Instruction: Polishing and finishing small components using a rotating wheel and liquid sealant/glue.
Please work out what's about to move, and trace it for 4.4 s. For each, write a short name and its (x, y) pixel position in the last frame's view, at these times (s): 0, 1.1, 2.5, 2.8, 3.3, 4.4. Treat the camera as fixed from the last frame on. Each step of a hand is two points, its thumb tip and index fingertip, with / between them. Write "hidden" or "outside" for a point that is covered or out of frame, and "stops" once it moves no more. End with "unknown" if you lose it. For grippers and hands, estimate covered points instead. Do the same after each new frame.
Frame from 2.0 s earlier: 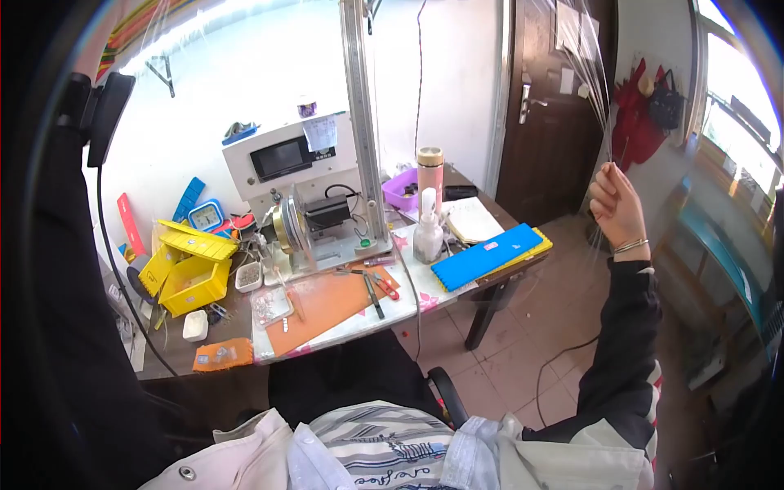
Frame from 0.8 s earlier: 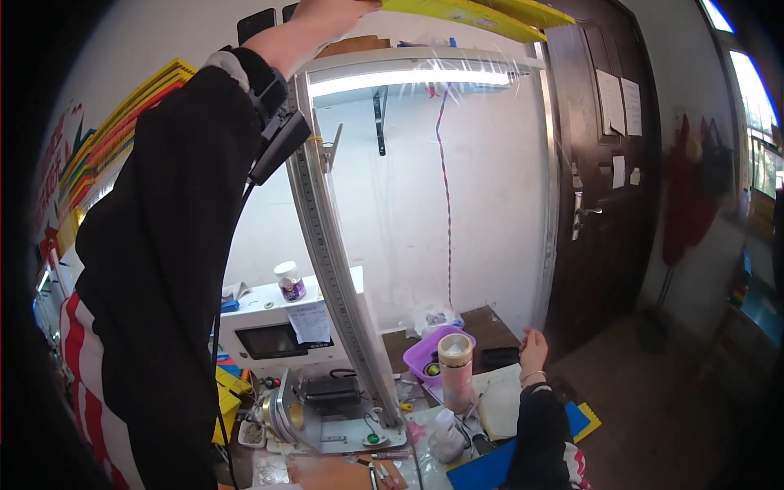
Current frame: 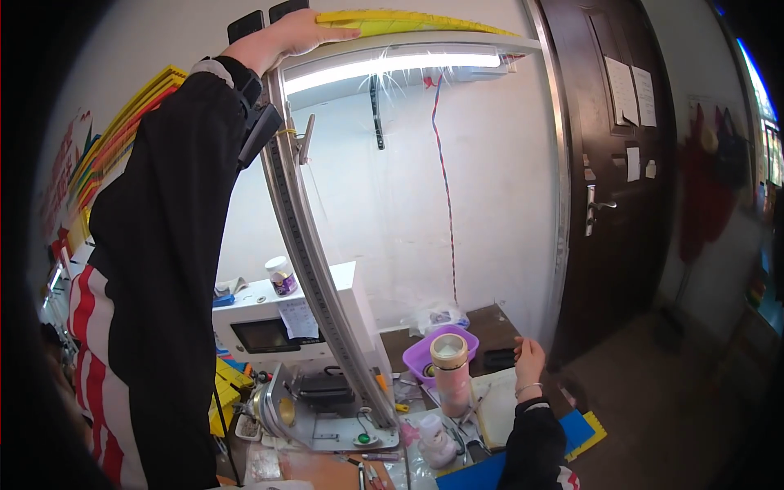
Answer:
left hand: (361, 46)/(342, 30) (349, 43)/(333, 11) (211, 442)/(212, 431) (254, 467)/(252, 461) (267, 481)/(268, 474) (263, 470)/(264, 465)
right hand: (525, 338)/(515, 339) (531, 332)/(521, 334) (580, 309)/(579, 287) (706, 309)/(702, 283) outside outside/(326, 488)

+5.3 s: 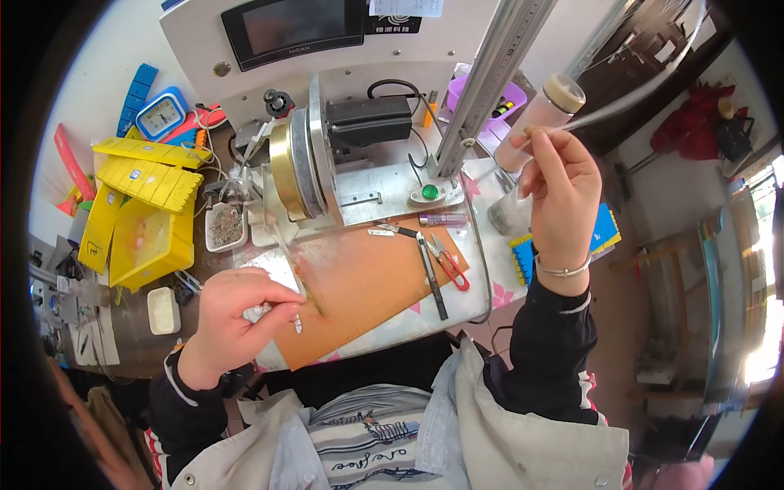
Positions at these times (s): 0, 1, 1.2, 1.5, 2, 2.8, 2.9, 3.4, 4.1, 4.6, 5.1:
bundle of clear fishing lines: (631, 98) (604, 130) (614, 116) stops
left hand: (296, 307)/(297, 301) (410, 279)/(415, 270) (383, 268)/(388, 260) (398, 287)/(399, 276) (351, 277)/(350, 269) (324, 289)/(321, 278) (312, 281)/(309, 269) (314, 273)/(312, 264) (245, 211)/(230, 177) (274, 188)/(270, 164) (247, 191)/(244, 182)
right hand: (542, 134)/(529, 133) (554, 175)/(538, 166) (607, 165)/(607, 151) (417, 293)/(417, 258) (439, 248)/(443, 222) (454, 254)/(448, 248) (460, 243)/(454, 231) (357, 276)/(337, 252) (373, 167)/(372, 161) (334, 176)/(326, 164) (337, 175)/(329, 162)

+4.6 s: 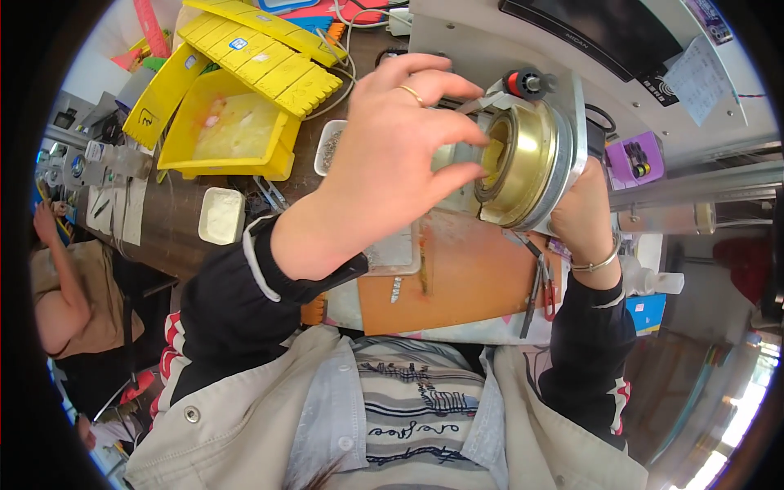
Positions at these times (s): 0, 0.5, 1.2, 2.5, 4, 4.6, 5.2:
left hand: (459, 161)/(475, 138) (432, 152)/(437, 144) (341, 120)/(339, 116) (372, 157)/(394, 112) (376, 109)/(395, 83) (446, 120)/(453, 130) (388, 233)/(402, 213)
right hand: (518, 177)/(516, 161) (520, 177)/(519, 160) (602, 205)/(605, 199) (634, 240)/(638, 233) (420, 154)/(441, 129) (458, 122)/(443, 121) (428, 162)/(411, 164)

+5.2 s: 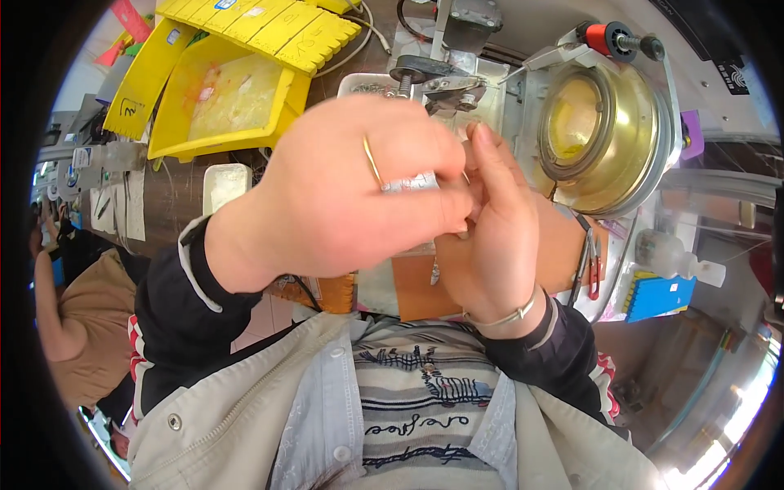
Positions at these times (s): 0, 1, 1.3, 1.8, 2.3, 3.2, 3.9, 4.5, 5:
thin swab stick with padded tip: (469, 210) (469, 210) (469, 210) (485, 191) (492, 207) (535, 167) (478, 205) stops
left hand: (437, 220)/(457, 196) (464, 145)/(497, 132) (466, 155)/(482, 151) (465, 145)/(474, 149) (465, 148)/(474, 149) (459, 148)/(468, 148) (436, 131)/(457, 135) (433, 129)/(452, 135) (449, 152)/(464, 152)
right hand: (482, 126)/(458, 128) (502, 156)/(485, 168) (528, 228)/(510, 214) (485, 238)/(474, 213) (499, 241)/(492, 219) (533, 241)/(524, 215) (613, 238)/(640, 203) (602, 247)/(641, 218) (598, 251)/(632, 232)

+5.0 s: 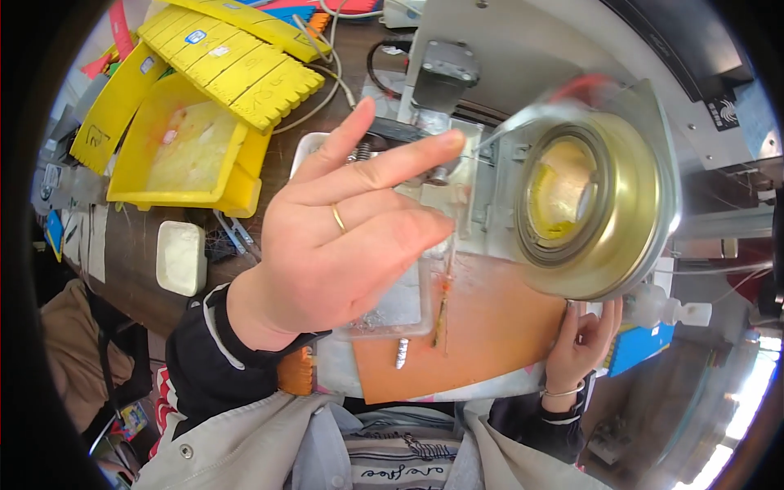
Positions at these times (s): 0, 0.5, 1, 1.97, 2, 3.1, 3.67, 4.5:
left hand: (414, 227)/(431, 228) (427, 229)/(438, 228) (424, 238)/(438, 236) (436, 232)/(440, 230) (436, 232)/(440, 230) (431, 231)/(440, 227) (433, 227)/(440, 227) (412, 187)/(430, 193)
right hand: (575, 310)/(611, 285) (575, 304)/(604, 286) (576, 301)/(605, 282) (575, 302)/(603, 282) (575, 302)/(603, 281) (576, 302)/(602, 284) (577, 303)/(606, 282) (612, 322)/(639, 306)

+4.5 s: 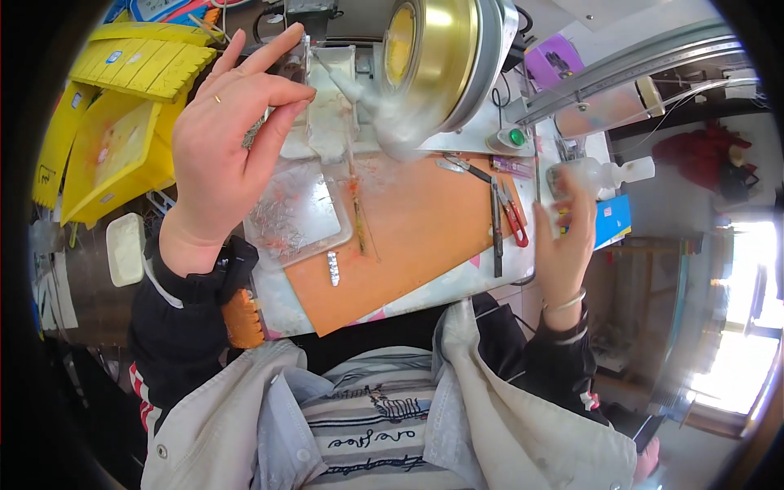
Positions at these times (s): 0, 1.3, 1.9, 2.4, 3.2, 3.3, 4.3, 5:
black craft knife: (496, 229) hidden (579, 219) (533, 114) (413, 43) (413, 37) (451, 219) (451, 219)
left hand: (285, 93)/(299, 91) (289, 99)/(301, 94) (284, 100)/(298, 97) (302, 144)/(313, 118) (321, 165)/(331, 126) (322, 165)/(331, 129) (238, 236)/(237, 227) (86, 160)/(84, 132)
right hand: (550, 197)/(571, 172) (584, 262)/(582, 252) (598, 225)/(580, 198) (527, 153)/(557, 86) (393, 68)/(399, 33) (394, 65)/(395, 33) (510, 220)/(496, 199) (537, 229)/(541, 208)

